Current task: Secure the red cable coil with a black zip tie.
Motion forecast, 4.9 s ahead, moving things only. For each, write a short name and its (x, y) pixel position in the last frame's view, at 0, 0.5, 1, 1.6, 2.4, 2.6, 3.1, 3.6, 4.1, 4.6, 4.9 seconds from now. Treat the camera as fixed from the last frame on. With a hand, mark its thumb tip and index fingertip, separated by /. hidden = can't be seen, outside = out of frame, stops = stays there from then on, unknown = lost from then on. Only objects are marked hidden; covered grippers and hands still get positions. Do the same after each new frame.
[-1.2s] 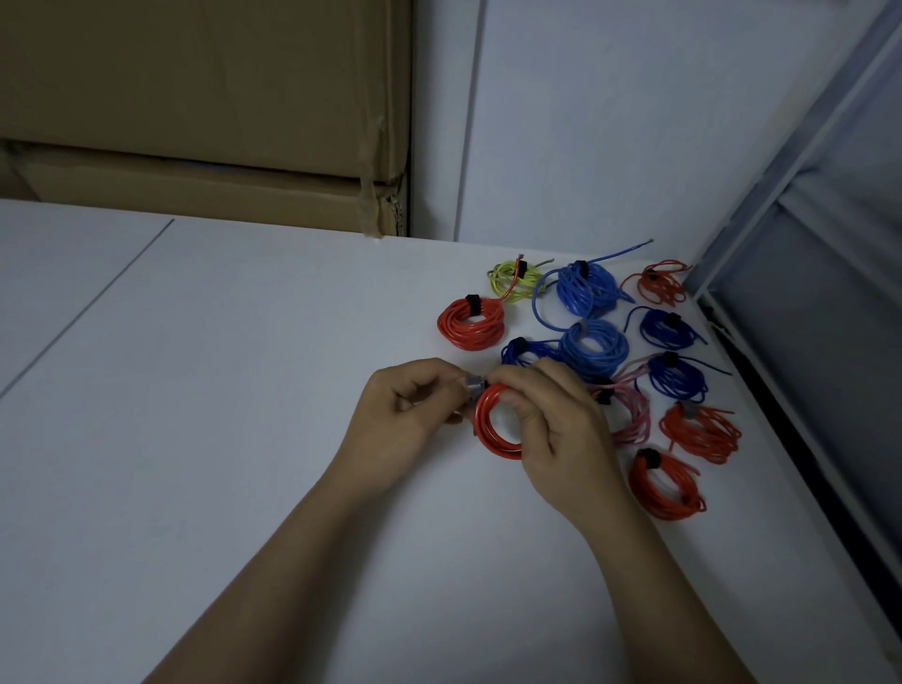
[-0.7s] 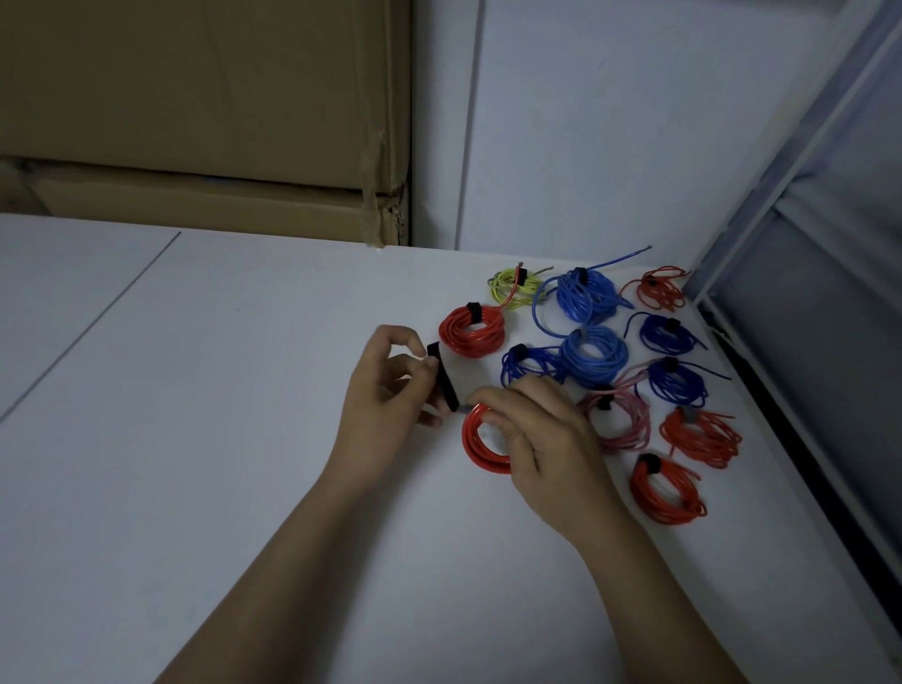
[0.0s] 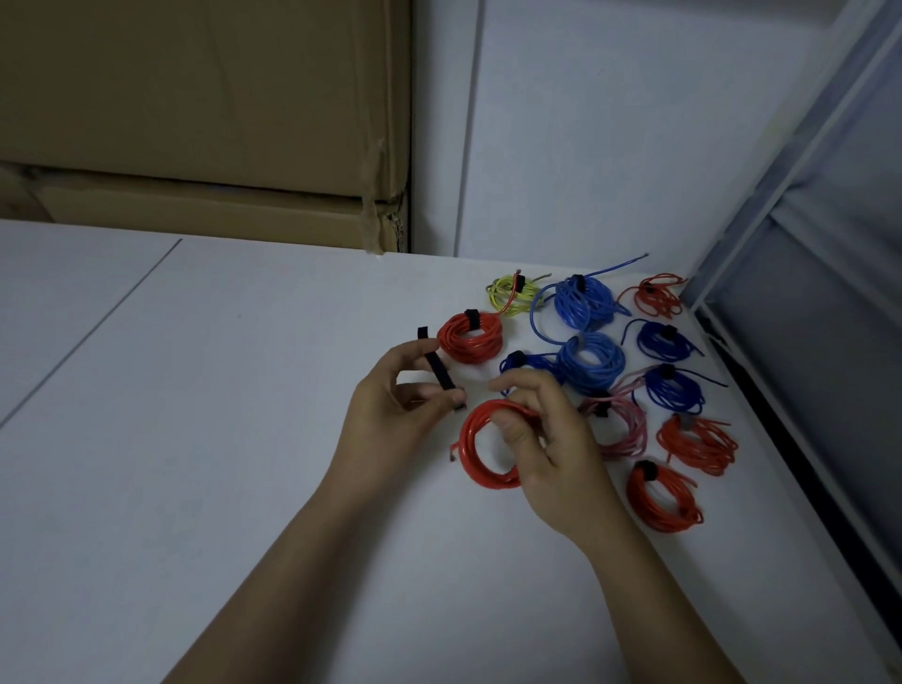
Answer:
red cable coil: (498, 444) (496, 443) (484, 442) (482, 444) (472, 452) (475, 452) (478, 442) (479, 442) (478, 446) (485, 462) (473, 460)
black and grey strap tie: (438, 368) (476, 388) (475, 389) (476, 395) (484, 400) (495, 400) (488, 418) (484, 409) (479, 422) (475, 416) (469, 417)
left hand: (464, 393)/(449, 341) (473, 402)/(487, 372) (466, 410)/(477, 374) (471, 415)/(478, 376) (473, 396)/(462, 376) (483, 412)/(470, 380) (491, 422)/(485, 390) (477, 424)/(486, 378) (469, 405)/(484, 415) (461, 389)/(468, 401) (465, 390)/(473, 401)
right hand: (495, 409)/(482, 388) (500, 404)/(493, 398) (490, 411)/(485, 384) (493, 408)/(480, 374) (481, 421)/(480, 410) (484, 421)/(488, 401) (496, 412)/(490, 384) (489, 421)/(487, 380) (493, 424)/(484, 400) (488, 426)/(479, 415) (484, 423)/(480, 403)

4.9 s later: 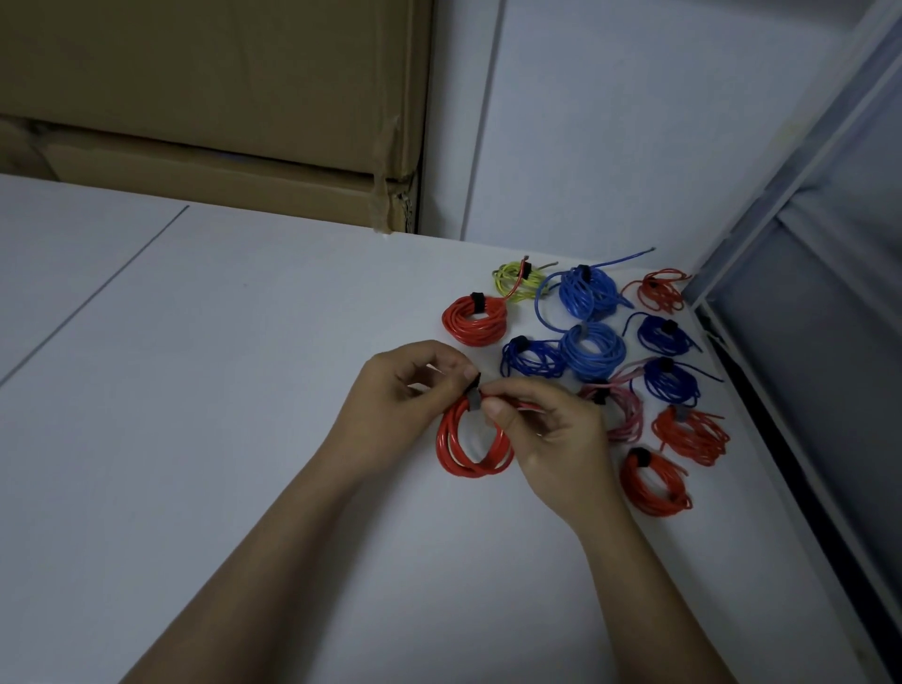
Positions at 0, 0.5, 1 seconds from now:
red cable coil: (475, 436) (484, 422) (468, 410)
left hand: (471, 367)/(478, 379) (478, 396)/(478, 391) (492, 437)/(482, 380)
right hand: (487, 401)/(485, 381) (492, 392)/(495, 383) (467, 436)/(483, 395)

